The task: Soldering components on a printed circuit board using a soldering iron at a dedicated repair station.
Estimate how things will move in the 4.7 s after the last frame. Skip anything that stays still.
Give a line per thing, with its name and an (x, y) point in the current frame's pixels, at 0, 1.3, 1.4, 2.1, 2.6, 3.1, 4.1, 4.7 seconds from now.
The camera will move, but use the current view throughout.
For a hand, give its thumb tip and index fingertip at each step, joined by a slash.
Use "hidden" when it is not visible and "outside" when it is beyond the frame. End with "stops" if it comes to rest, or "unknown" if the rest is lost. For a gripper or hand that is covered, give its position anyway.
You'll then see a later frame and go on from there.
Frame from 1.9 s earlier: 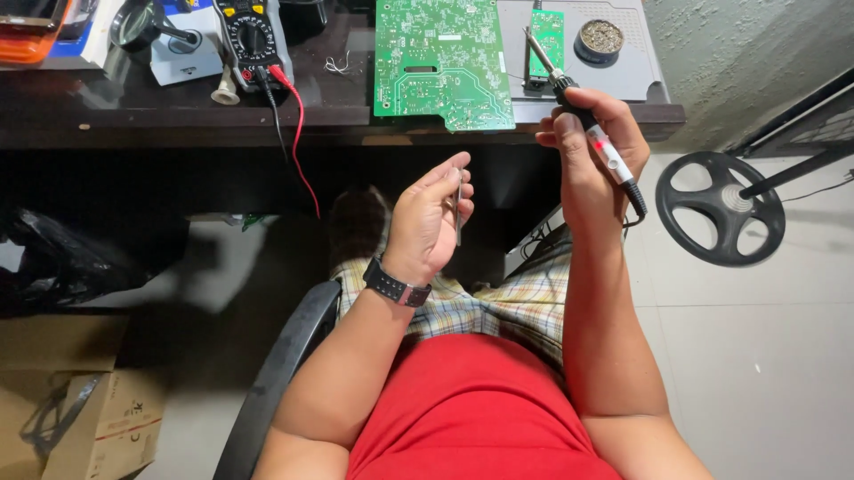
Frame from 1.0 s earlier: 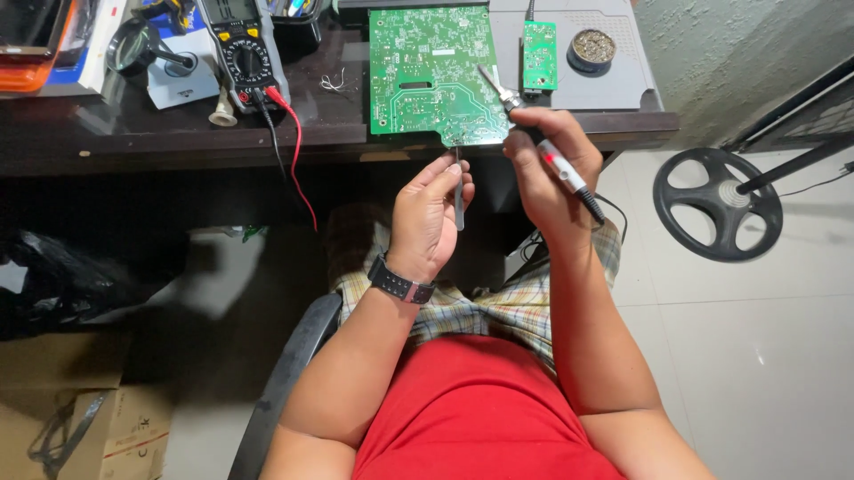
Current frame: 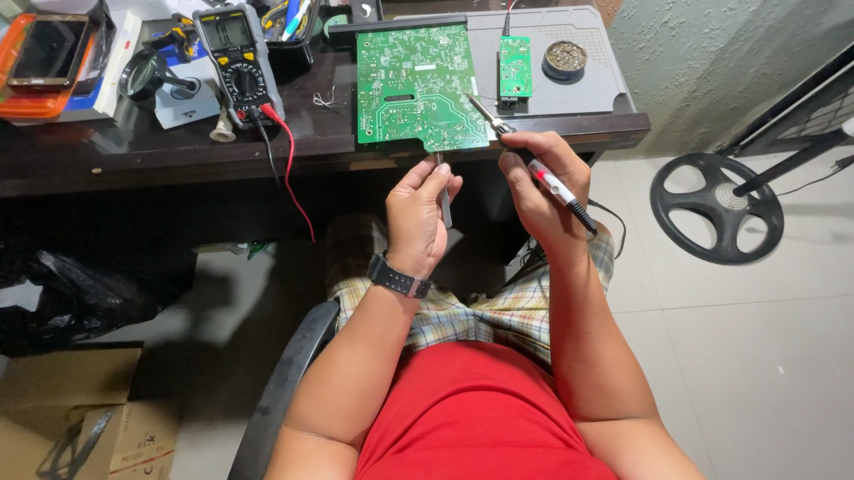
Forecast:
soldering iron: (532, 164) (547, 152) (547, 150) (550, 150) (548, 151) (549, 153) (565, 146) (658, 47)
right hand: (505, 150)/(506, 136) (522, 141)/(534, 123) (523, 140)/(535, 121) (526, 141)/(538, 121) (525, 143)/(537, 124) (524, 143)/(536, 125) (537, 132)/(552, 115) (638, 32)/(638, 42)

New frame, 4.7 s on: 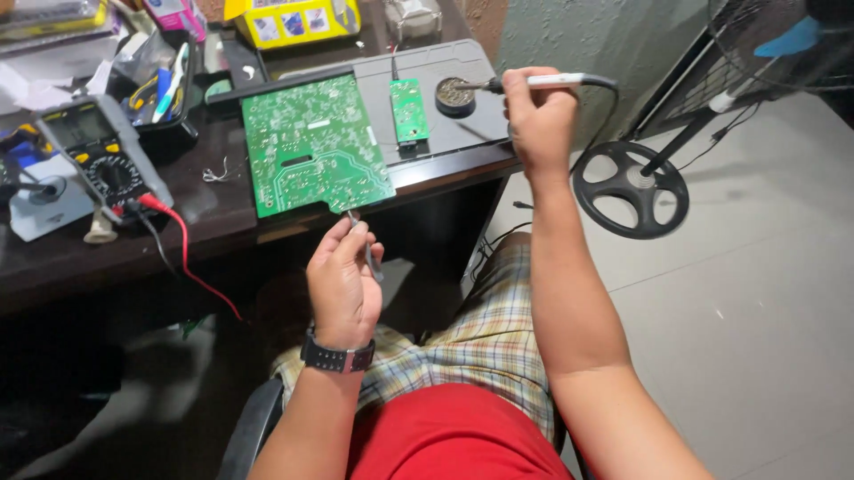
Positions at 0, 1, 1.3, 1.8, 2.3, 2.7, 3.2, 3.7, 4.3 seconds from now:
soldering iron: (531, 83) (522, 110) (474, 180) (448, 199) (441, 207) (434, 223) (429, 248) (431, 244) (432, 237)
right hand: (511, 72)/(513, 79) (505, 99)/(508, 98) (456, 171)/(456, 170) (420, 194)/(427, 188) (412, 203)/(417, 192) (402, 220)/(410, 208) (395, 241)/(393, 232) (401, 236)/(404, 225) (404, 235)/(412, 220)

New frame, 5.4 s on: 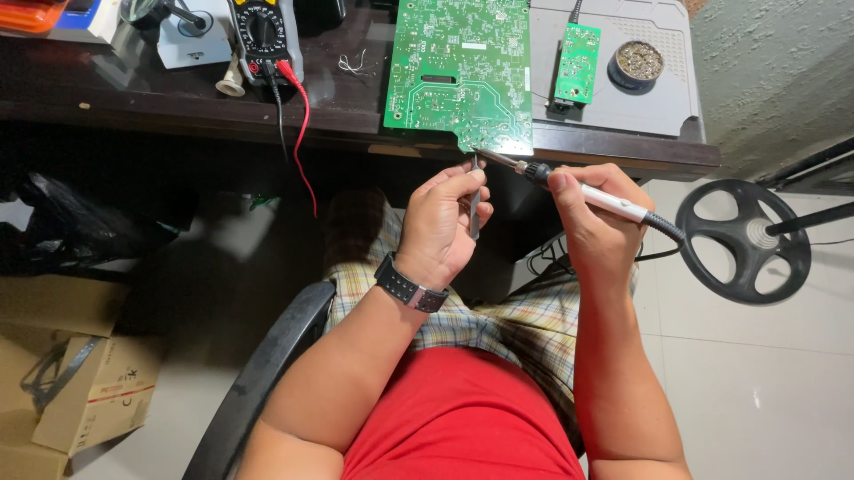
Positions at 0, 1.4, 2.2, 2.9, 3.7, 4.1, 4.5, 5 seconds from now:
soldering iron: (578, 191) (573, 197) (584, 207) (578, 211) stops
right hand: (554, 171)/(559, 176) (547, 182)/(556, 177) (561, 190)/(570, 185) (551, 192)/(562, 186) stops

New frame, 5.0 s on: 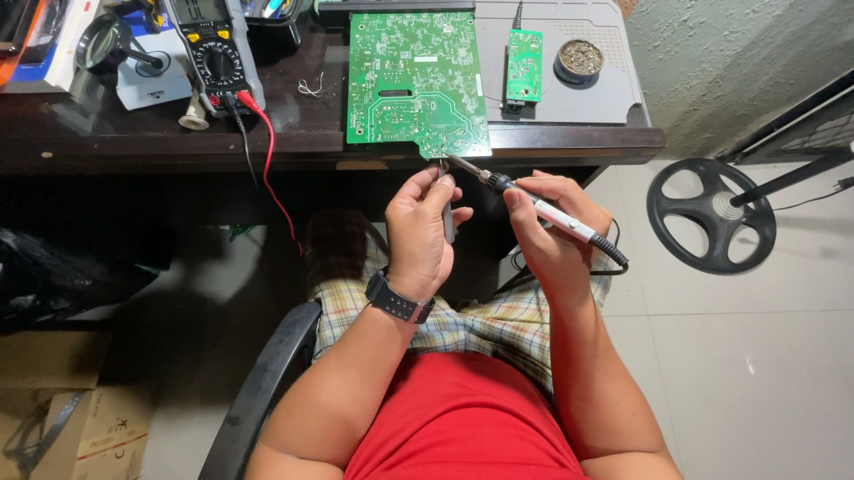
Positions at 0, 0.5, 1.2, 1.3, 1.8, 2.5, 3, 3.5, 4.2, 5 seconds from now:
metal tweezers: (446, 203) (445, 202) (442, 203) (442, 203) (440, 202) (427, 203) (423, 203) (425, 204) (436, 201) (436, 200)
left hand: (448, 177)/(445, 166) (444, 175)/(441, 165) (442, 176)/(442, 166) (440, 176)/(442, 165) (441, 175)/(440, 167) (426, 181)/(428, 167) (424, 180)/(425, 167) (426, 179)/(427, 167) (437, 177)/(439, 168) (441, 174)/(439, 167)
right hand: (508, 192)/(521, 185) (506, 191)/(520, 184) (503, 191)/(516, 182) (503, 192)/(516, 182) (501, 191)/(514, 182) (498, 195)/(511, 185) (490, 196)/(504, 185) (490, 195)/(504, 183) (500, 191)/(511, 183) (501, 192)/(511, 185)

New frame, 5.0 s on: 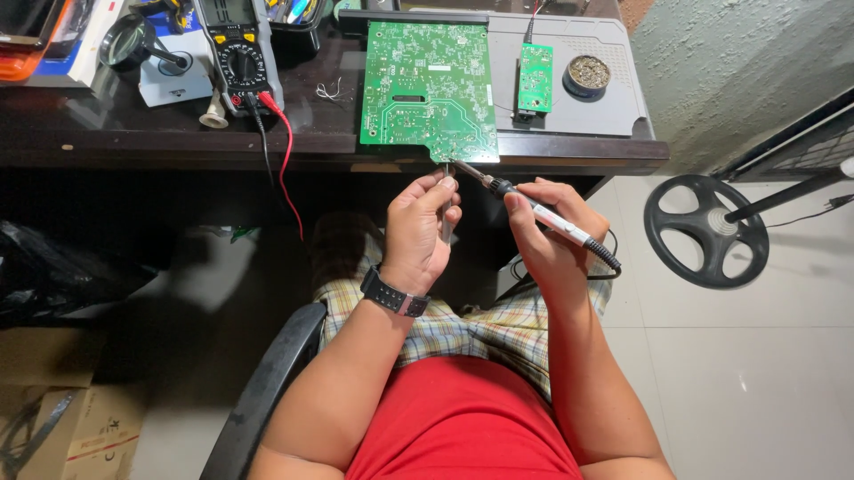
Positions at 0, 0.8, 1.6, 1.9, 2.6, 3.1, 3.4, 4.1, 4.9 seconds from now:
soldering iron: (536, 209) (532, 214) (526, 225) (522, 227) (535, 219) (638, 138) (654, 104) (655, 116) (557, 205)
right hand: (512, 196)/(522, 189) (505, 194)/(514, 190) (493, 207)/(501, 196) (490, 213)/(497, 199) (506, 203)/(509, 191) (622, 118)/(629, 113) (632, 81)/(641, 81) (636, 94)/(643, 87) (535, 190)/(540, 178)

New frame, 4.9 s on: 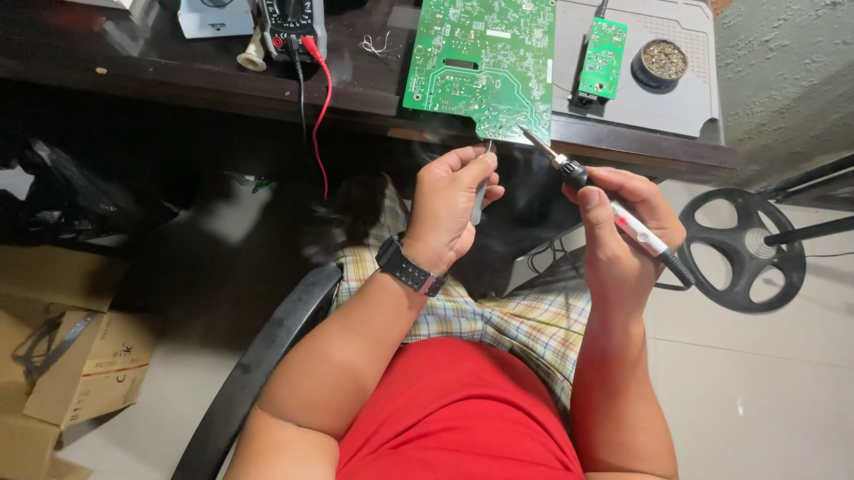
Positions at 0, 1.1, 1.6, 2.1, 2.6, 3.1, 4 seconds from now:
soldering iron: (607, 208) (582, 202) (582, 199) (603, 202) (598, 202) stops
right hand: (586, 189)/(593, 176) (553, 187)/(564, 176) (553, 183)/(562, 170) (577, 182)/(586, 170) (573, 185)/(583, 173) (567, 188)/(579, 174) (574, 184)/(583, 173)

